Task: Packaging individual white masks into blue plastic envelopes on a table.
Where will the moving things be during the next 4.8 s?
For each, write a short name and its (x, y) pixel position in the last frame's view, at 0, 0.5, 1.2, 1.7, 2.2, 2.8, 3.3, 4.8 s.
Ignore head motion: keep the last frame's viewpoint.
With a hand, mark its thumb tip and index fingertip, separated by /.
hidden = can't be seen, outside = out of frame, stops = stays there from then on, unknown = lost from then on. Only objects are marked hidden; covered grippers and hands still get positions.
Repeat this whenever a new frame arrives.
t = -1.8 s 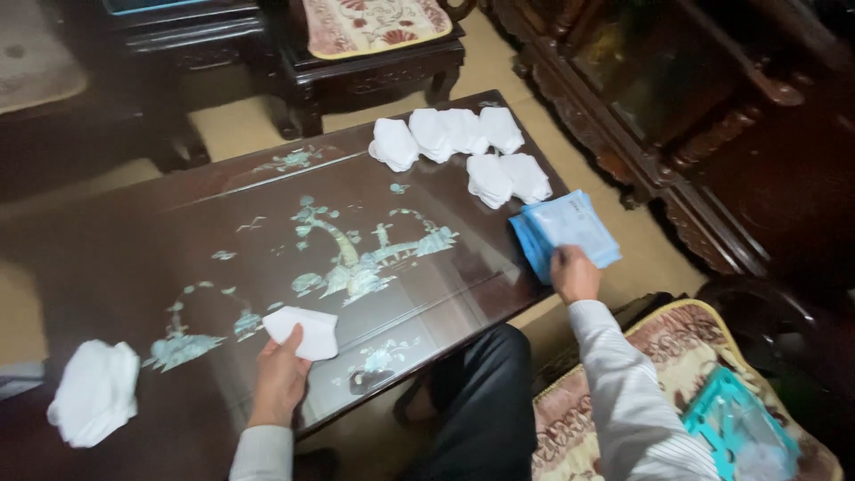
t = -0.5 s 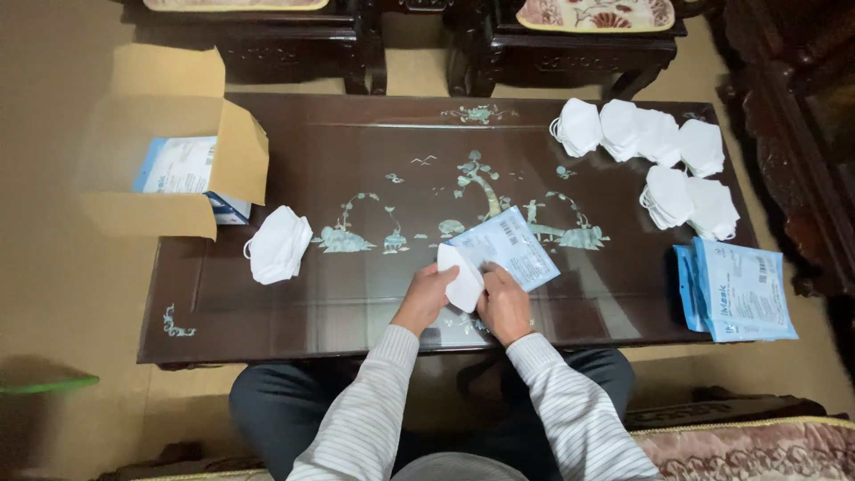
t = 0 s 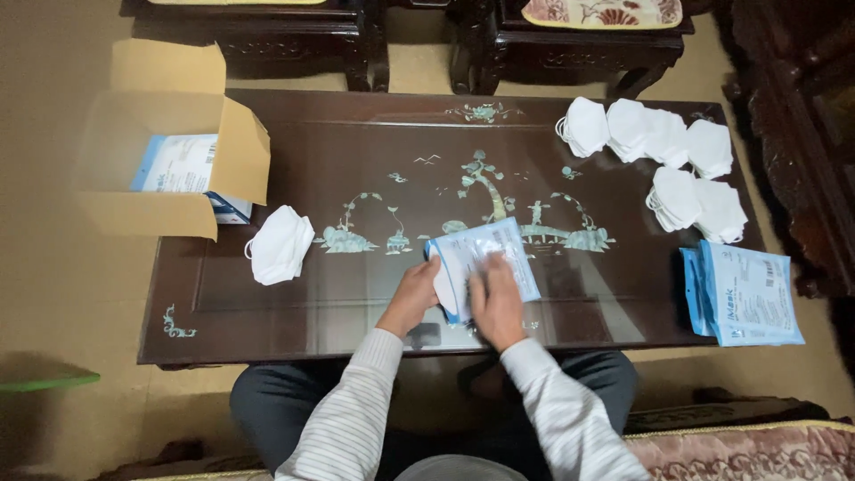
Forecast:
blue plastic envelope: (486, 266) (480, 257) (480, 255) (482, 262) (577, 255) stops
white folded mask: (279, 244) (279, 244) (279, 244) (279, 244) (279, 244) (281, 239) (348, 227) (453, 272)
left hand: (444, 253)/(452, 264) (475, 258)/(463, 254) (462, 265)/(455, 265) (428, 258)/(412, 253) (422, 258)/(416, 253) (283, 257)/(251, 250) (333, 245)/(326, 240) (442, 267)/(445, 264)
right hand: (472, 276)/(479, 265) (478, 268)/(487, 240) (470, 273)/(479, 244) (459, 274)/(475, 246) (557, 259)/(566, 239) (550, 255)/(561, 236) (545, 251)/(558, 234) (469, 258)/(465, 256)

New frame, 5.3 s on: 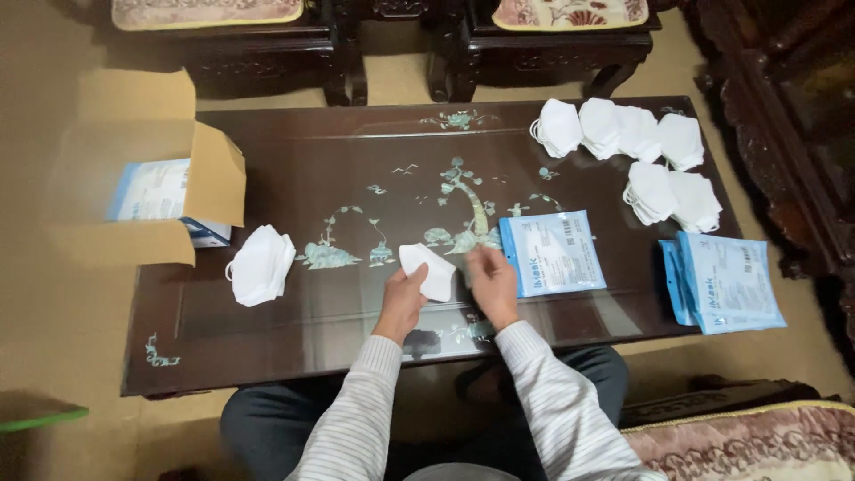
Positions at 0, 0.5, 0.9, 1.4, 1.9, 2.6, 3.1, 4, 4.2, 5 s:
blue plastic envelope: (553, 254) (555, 252) (517, 255) (475, 271) (473, 266) (473, 264) (473, 266) (547, 251) stops
white folded mask: (429, 270) (436, 273) (456, 281) (435, 279) hidden hidden hidden hidden hidden hidden
white folded mask: (261, 265) (261, 265) (261, 265) (261, 265) (261, 265) (261, 265) (261, 265) (261, 265) (263, 257) (289, 252)
left hand: (431, 259)/(422, 261) (437, 265)/(430, 265) (457, 272)/(453, 272) (427, 273)/(424, 274) (467, 268)/(450, 265) (458, 271)/(452, 272) (454, 272)/(447, 276) (359, 259)/(356, 258) (263, 268)/(245, 263) (296, 261)/(292, 254)
right hand: (471, 255)/(475, 252) (515, 263)/(529, 255) (491, 273)/(497, 272) (461, 277)/(469, 266) (471, 276)/(481, 246) (465, 278)/(473, 249) (463, 278)/(469, 250) (530, 254)/(542, 231) stops

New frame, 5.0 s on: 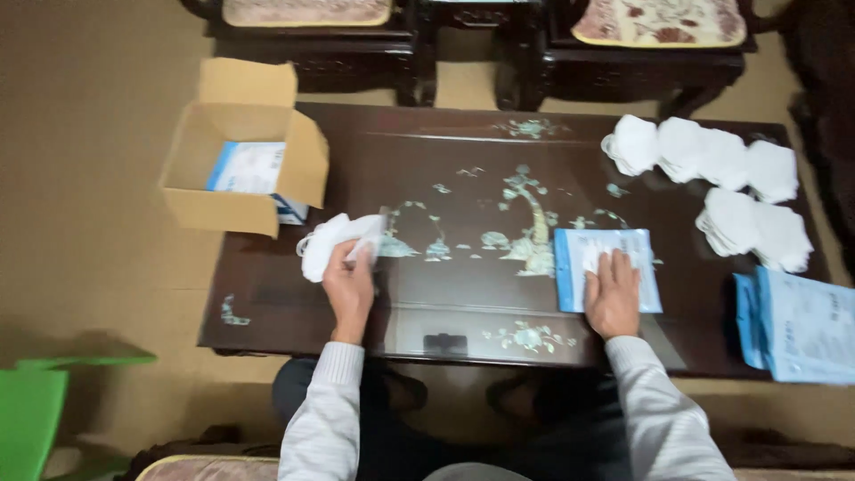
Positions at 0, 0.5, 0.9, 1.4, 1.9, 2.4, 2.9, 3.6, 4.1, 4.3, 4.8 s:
blue plastic envelope: (607, 270) (607, 270) (607, 270) (607, 270) (607, 270) (607, 270) (607, 270) (603, 270) (526, 271) (516, 274) (517, 276)
white folded mask: (358, 238) (476, 256) (470, 257) (479, 254) (473, 281) (467, 267) (446, 294) (485, 277) (483, 286) (469, 280) (473, 274)
white folded mask: hidden (557, 280) (557, 280) (557, 280) (557, 280) (548, 275) (417, 226) (410, 229) stops
left hand: (363, 247)/(360, 240) (463, 257)/(458, 255) (452, 255)/(452, 256) (469, 265)/(465, 265) (450, 255)/(458, 254) (455, 256)/(456, 254) (440, 277)/(446, 275) (481, 266)/(478, 264) (485, 277)/(477, 272) (469, 267)/(464, 265) (479, 289)/(464, 250)
right hand: (589, 272)/(603, 255) (589, 272)/(610, 256) (549, 268)/(559, 249) (484, 268)/(483, 271) (486, 276)/(490, 265) (533, 301)/(538, 287) (449, 262)/(456, 229) (567, 277)/(572, 277) (502, 288)/(503, 287) (485, 294)/(486, 291) (513, 283)/(518, 259)

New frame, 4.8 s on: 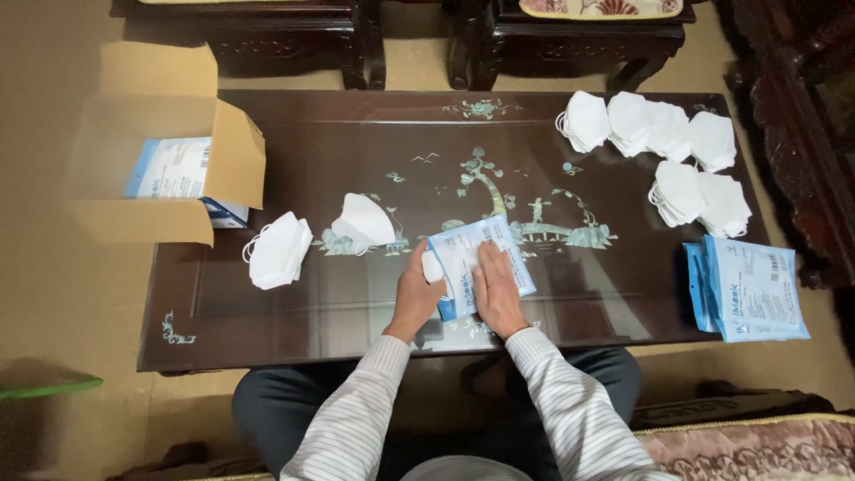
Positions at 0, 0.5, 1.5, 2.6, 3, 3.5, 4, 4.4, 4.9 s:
blue plastic envelope: (480, 265) (485, 263) (481, 268) (482, 264) (481, 264) (553, 250) stops
white folded mask: (363, 222) (363, 222) (363, 222) (363, 222) (363, 222) (370, 221) (404, 229) (430, 242) (433, 260)
left hand: (441, 283)/(424, 242) (449, 273)/(429, 251) (439, 277)/(433, 272) (470, 269)/(459, 262) (461, 269)/(449, 277) (360, 226)/(333, 204) (391, 237)/(385, 243) (428, 257)/(427, 260) (429, 266)/(429, 262)
right hand: (475, 271)/(479, 246) (445, 298)/(462, 269) (451, 295)/(460, 286) (478, 277)/(489, 246) (471, 277)/(480, 249) (541, 255)/(552, 234) (494, 258)/(512, 238) (441, 253)/(443, 264) (450, 264)/(443, 263)

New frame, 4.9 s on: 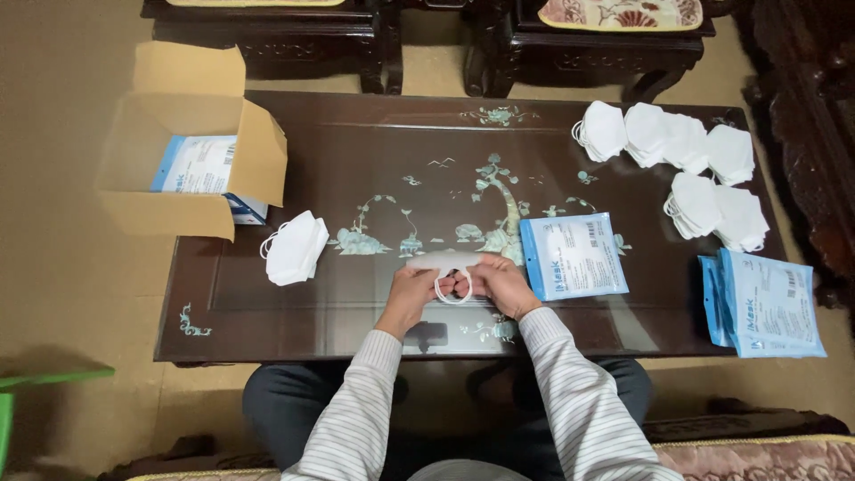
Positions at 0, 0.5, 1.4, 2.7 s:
blue plastic envelope: (573, 257) (573, 257) (533, 257) (490, 269)
white folded mask: (446, 262) (441, 262) (481, 280) hidden
left hand: (443, 267)/(442, 263) (442, 256)/(441, 254) (483, 272)/(477, 269) (481, 272)/(471, 273)
right hand: (463, 267)/(456, 265) (465, 259)/(471, 256) (514, 268)/(517, 266) (486, 275)/(494, 244)

